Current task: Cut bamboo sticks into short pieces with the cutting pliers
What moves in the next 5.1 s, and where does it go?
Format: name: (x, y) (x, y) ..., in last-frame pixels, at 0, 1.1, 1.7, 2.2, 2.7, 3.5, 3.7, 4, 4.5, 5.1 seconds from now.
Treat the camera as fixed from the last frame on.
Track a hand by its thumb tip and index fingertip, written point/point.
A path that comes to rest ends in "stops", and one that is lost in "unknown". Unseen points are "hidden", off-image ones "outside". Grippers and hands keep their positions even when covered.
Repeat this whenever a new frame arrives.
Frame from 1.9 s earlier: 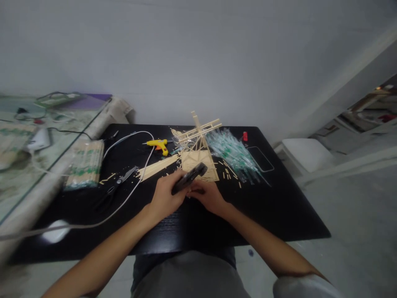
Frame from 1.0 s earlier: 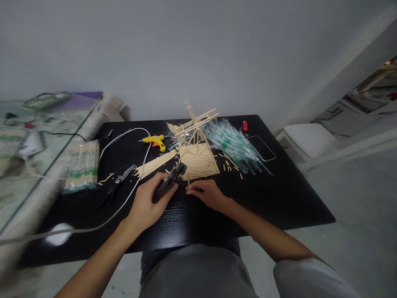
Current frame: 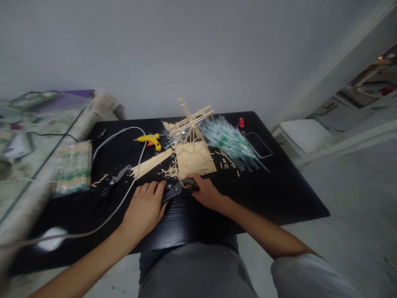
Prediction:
black cutting pliers: (174, 190) (172, 186) (175, 194) (171, 194) (163, 138) (183, 156) (185, 168) (187, 169) (183, 180) (181, 182)
short bamboo stick: (181, 182) (179, 179) (191, 197) (192, 195) (179, 182) (177, 187) hidden hidden hidden hidden
left hand: (163, 198)/(165, 183) (157, 193)/(160, 185) (178, 196)/(167, 200) (172, 195)/(156, 204) (173, 152)/(170, 154) (178, 168)/(173, 173) (181, 178)/(176, 182) (183, 178)/(180, 181) (182, 187)/(183, 184) (178, 188)/(180, 184)
right hand: (187, 189)/(184, 181) (190, 191)/(191, 186) (186, 182)/(185, 185) (186, 182)/(190, 184) (173, 181)/(177, 182) (184, 185)/(185, 182) (182, 187)/(183, 185) (182, 189)/(184, 184) (182, 188)/(181, 189) (182, 190)/(180, 190)

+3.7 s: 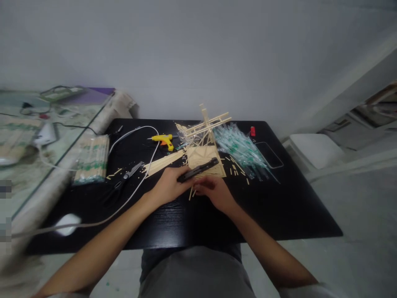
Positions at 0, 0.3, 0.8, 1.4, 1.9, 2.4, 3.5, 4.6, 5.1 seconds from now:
black cutting pliers: (198, 170) (199, 171) (195, 182) (193, 183) (174, 187) (182, 188) (181, 176) (193, 137) (195, 140)
short bamboo stick: hidden hidden hidden hidden hidden hidden (221, 181) (202, 138) (202, 135)
left hand: (194, 179)/(188, 182) (196, 179)/(192, 182) (194, 188)/(194, 185) (190, 189)/(191, 185) (164, 195)/(167, 183) (172, 194)/(173, 183) (178, 182)/(174, 175) (192, 142)/(182, 152) (190, 145)/(183, 150)
right hand: (194, 188)/(194, 186) (193, 191)/(195, 186) (192, 189)/(191, 190) (192, 191)/(190, 191) (192, 192)/(190, 179) (196, 191)/(191, 179) (222, 187)/(220, 185) (207, 142)/(205, 145) (206, 145)/(207, 153)

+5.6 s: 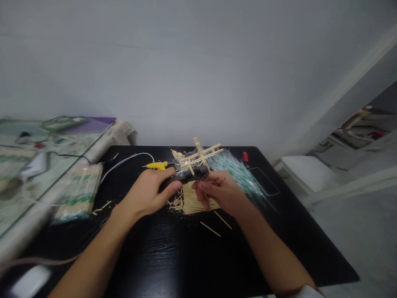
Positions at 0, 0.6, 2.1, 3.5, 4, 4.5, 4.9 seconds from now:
black cutting pliers: (187, 174) (188, 179) (183, 166) (172, 160) (185, 173) stops
short bamboo stick: (193, 173) (200, 197) (189, 198) (199, 180) (205, 186) stops
left hand: (180, 182)/(171, 188) (184, 183)/(170, 196) (187, 183)/(182, 187) (176, 173)/(172, 176) (170, 182)/(172, 171) (170, 182)/(171, 173) (170, 182)/(169, 176)
right hand: (196, 184)/(195, 190) (196, 196)/(190, 175) (183, 199)/(188, 187) (199, 177)/(199, 176) (200, 175)/(200, 181) stops

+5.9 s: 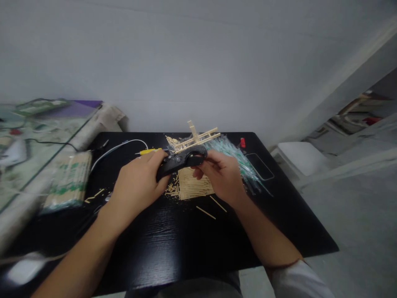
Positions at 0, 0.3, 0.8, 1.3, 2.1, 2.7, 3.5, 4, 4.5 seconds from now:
black cutting pliers: (180, 160) (180, 159) (180, 160) (169, 152) (167, 149) (176, 156) (177, 157) (180, 161) (178, 158)
short bamboo stick: (200, 166) (200, 166) (199, 165) (196, 154) (208, 178) hidden hidden hidden hidden
short bamboo stick: (206, 213) (206, 213) (206, 213) (206, 213) (206, 213) (206, 213) (206, 213) (201, 211) (199, 209)
left hand: (166, 170)/(166, 161) (166, 170)/(166, 163) (167, 170)/(168, 162) (170, 165)/(166, 168) (169, 164)/(158, 174) (173, 172)/(168, 174) (172, 171)/(166, 175) stops
right hand: (196, 160)/(196, 169) (196, 159)/(194, 167) (195, 159)/(193, 167) (195, 159)/(189, 152) (212, 181)/(211, 185) (198, 191)/(196, 191) (196, 195)/(194, 194) (207, 211)/(207, 213) (199, 192)/(198, 195)

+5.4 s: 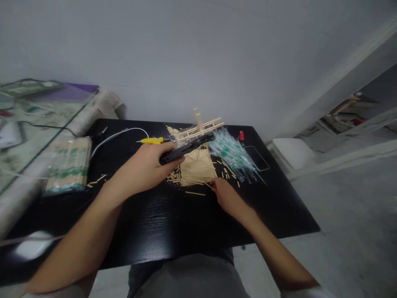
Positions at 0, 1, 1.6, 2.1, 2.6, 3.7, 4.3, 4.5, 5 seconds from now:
black cutting pliers: (188, 147) (187, 147) (169, 151) (147, 169) (148, 169) (156, 110) (189, 138) stops
long bamboo stick: hidden hidden hidden hidden (157, 169) (209, 150) (208, 137) stops
left hand: (185, 159)/(173, 164) (183, 158)/(172, 164) (170, 160)/(164, 162) (141, 180)/(138, 177) (140, 180)/(138, 177) (169, 128)/(164, 133) (181, 148)/(181, 143) (182, 150)/(181, 144) (183, 150)/(180, 149)
right hand: (215, 188)/(210, 187) (205, 191)/(198, 192) (205, 172)/(200, 170) (195, 213)/(195, 216) (194, 213)/(193, 215) (193, 146)/(181, 149) (208, 138)/(202, 140) (208, 138)/(203, 144) (208, 138)/(204, 144)

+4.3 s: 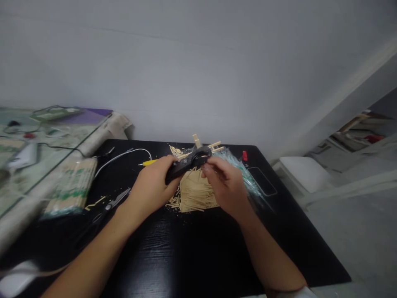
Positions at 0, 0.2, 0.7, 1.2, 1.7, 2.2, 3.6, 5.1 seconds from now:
left hand: (179, 174)/(180, 167) (180, 175)/(180, 168) (181, 176)/(178, 174) (182, 175)/(180, 171) (182, 175)/(180, 173) (183, 175)/(182, 170) (185, 174)/(176, 177) (182, 177)/(179, 179)
right hand: (205, 166)/(199, 167) (205, 166)/(200, 171) (205, 166)/(201, 172) (204, 166)/(200, 172) (204, 167)/(199, 172) (203, 167)/(197, 171) (200, 167)/(199, 176) (203, 170)/(201, 180)

